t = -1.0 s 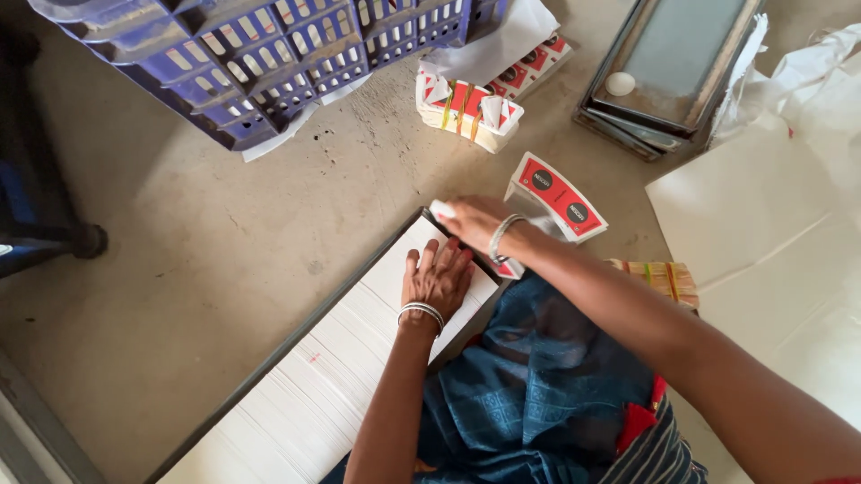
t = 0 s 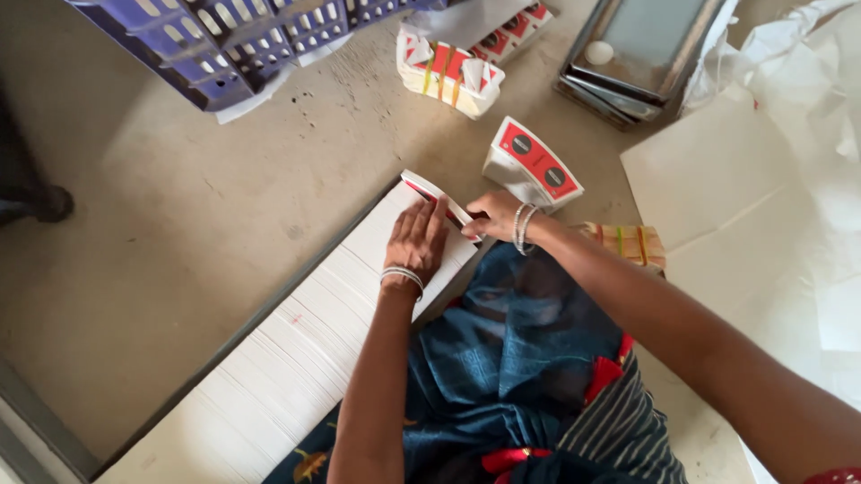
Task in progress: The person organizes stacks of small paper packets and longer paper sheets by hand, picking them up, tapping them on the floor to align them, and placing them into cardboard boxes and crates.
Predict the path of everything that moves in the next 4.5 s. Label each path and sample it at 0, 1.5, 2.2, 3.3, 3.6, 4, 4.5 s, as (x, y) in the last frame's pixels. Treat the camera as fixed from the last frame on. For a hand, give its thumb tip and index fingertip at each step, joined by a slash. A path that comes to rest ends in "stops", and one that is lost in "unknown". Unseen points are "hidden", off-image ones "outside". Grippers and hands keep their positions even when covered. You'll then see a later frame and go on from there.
rubber-banded tan paper bundle: (620, 246) (620, 246) (616, 249) (350, 152) (441, 227) (457, 241) (331, 298)
left hand: (445, 230)/(441, 198) (383, 211)/(376, 197) (425, 311)/(412, 255) (321, 374)/(320, 329) (317, 373)/(324, 327) (330, 373)/(324, 328) (128, 472)/(125, 483)
right hand: (464, 232)/(475, 225) (432, 287)/(447, 279) (627, 286)/(641, 236) (378, 188)/(352, 110) (437, 236)/(451, 163) (428, 256)/(466, 200) (348, 321)/(328, 266)

